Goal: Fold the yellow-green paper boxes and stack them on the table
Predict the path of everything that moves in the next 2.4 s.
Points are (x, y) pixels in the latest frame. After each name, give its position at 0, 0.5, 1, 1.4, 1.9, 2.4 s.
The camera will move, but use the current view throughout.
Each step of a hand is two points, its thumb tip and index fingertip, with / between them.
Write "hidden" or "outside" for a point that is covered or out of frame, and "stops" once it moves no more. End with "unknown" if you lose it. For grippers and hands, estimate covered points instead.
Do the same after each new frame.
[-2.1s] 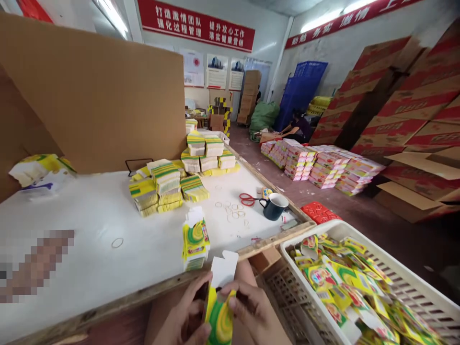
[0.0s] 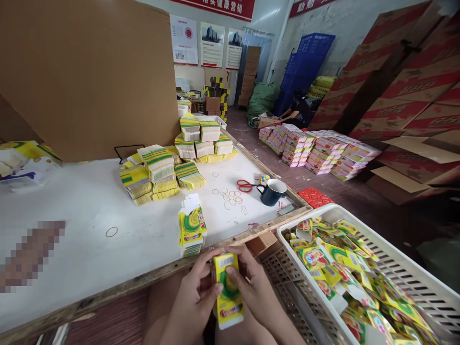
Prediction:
yellow-green paper box: (228, 290) (309, 258) hidden hidden hidden hidden
yellow-green paper box: (192, 221) (192, 222) (222, 264) (215, 275) (208, 283) (214, 279)
left hand: (225, 283)/(221, 253) (190, 241)/(197, 236) (220, 304)/(225, 281) (191, 265)/(189, 241) (202, 275)/(207, 255) (206, 278)/(197, 248)
right hand: (229, 268)/(223, 251) (294, 257)/(294, 249) (234, 260)/(228, 260) (228, 268)/(226, 260) (218, 282)/(213, 273) (223, 276)/(226, 247)

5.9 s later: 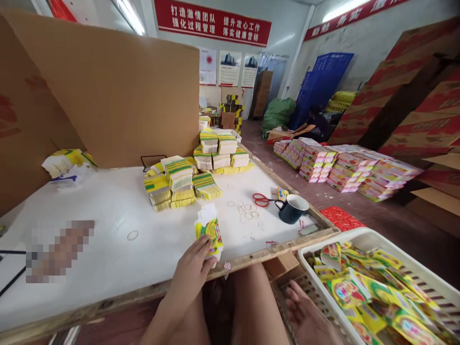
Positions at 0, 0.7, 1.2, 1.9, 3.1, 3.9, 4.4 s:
yellow-green paper box: (208, 233) (222, 305) (217, 312) (228, 331) (233, 324) (439, 336) hidden
yellow-green paper box: hidden (163, 239) (163, 239) (163, 239) (163, 239) (167, 236) (153, 232)
left hand: (213, 254)/(215, 240) (205, 302)/(207, 273) unknown
right hand: (306, 295)/(298, 287) (238, 298)/(234, 292) (229, 308)/(226, 315) (236, 310)/(229, 286) (239, 313)/(233, 283) (339, 301)/(341, 290) (272, 288)/(269, 278)

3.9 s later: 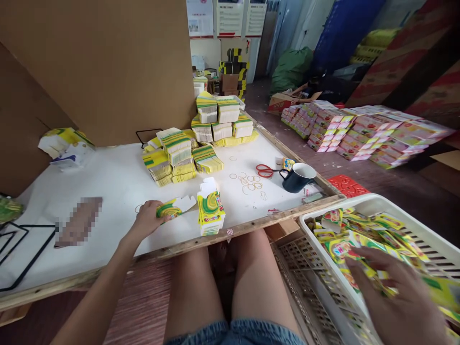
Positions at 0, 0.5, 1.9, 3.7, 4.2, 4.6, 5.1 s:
yellow-green paper box: (171, 208) (156, 206) (214, 267) (228, 285) (230, 288) hidden hidden
yellow-green paper box: hidden (168, 202) (211, 205) (211, 205) (211, 205) (211, 208) (206, 208)
left hand: (170, 213)/(165, 205) (148, 200)/(147, 208) (209, 260)/(220, 251) (223, 285)/(222, 253) (227, 280)/(223, 251) (213, 227)/(206, 210) (195, 214)/(191, 211)
right hand: (337, 260)/(340, 251) (271, 251)/(269, 242) (224, 275)/(223, 270) (235, 273)/(231, 252) (237, 264)/(229, 248) unknown

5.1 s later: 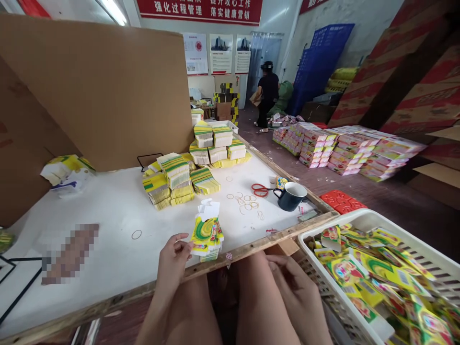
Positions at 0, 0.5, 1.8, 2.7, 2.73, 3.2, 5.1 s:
yellow-green paper box: (205, 232) (208, 231) (227, 284) (238, 324) (237, 325) (234, 319) hidden
yellow-green paper box: hidden hidden (205, 229) (205, 229) (205, 229) (205, 229) (241, 290)
left hand: (194, 238)/(190, 236) (198, 258)/(194, 248) (221, 281)/(209, 259) (231, 315)/(230, 277) (231, 313)/(232, 281) (232, 309)/(230, 277) (234, 307)/(242, 287)
right hand: (272, 266)/(267, 258) (252, 269)/(246, 262) (235, 290)/(235, 295) (249, 291)/(237, 280) (251, 292)/(236, 288) (242, 302)/(235, 279) (241, 287)/(240, 269)

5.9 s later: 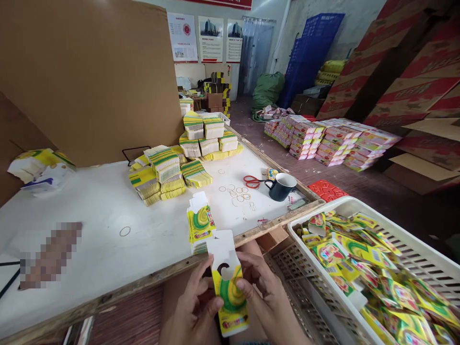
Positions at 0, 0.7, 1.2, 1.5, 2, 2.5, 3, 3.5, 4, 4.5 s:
yellow-green paper box: (229, 288) (232, 308) (226, 303) (228, 300) (296, 256) hidden hidden hidden hidden hidden
yellow-green paper box: (201, 220) (201, 220) (201, 220) (201, 220) (201, 220) (202, 221) (203, 223) (213, 265) (220, 276) (226, 302)
left hand: (220, 295)/(211, 260) (224, 303)/(225, 273) (222, 298)/(223, 267) (226, 295)/(225, 267) (221, 261)/(217, 235) (205, 248)/(211, 240) (202, 251)/(204, 242) (207, 269)/(214, 255) (213, 277)/(201, 248) (221, 302)/(217, 272)
right hand: (240, 280)/(235, 258) (245, 274)/(232, 269) (233, 288)/(228, 268) (235, 287)/(230, 265) (295, 257)/(295, 251) (238, 247)/(232, 250) (219, 230)/(217, 232) (225, 268)/(222, 264) (227, 272)/(225, 250) (231, 280)/(223, 282)

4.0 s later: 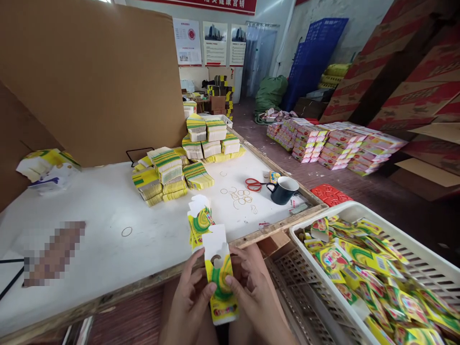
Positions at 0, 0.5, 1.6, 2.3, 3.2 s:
yellow-green paper box: (221, 279) (226, 306) (228, 304) (337, 263) hidden
left hand: (213, 280)/(201, 250) (221, 306)/(218, 275) (227, 297)/(226, 267) (210, 246)/(209, 228) (188, 242)/(197, 233)
right hand: (227, 275)/(226, 253) (231, 284)/(224, 285) (235, 288)/(228, 266) (319, 255)/(321, 242) (235, 263)/(222, 269)

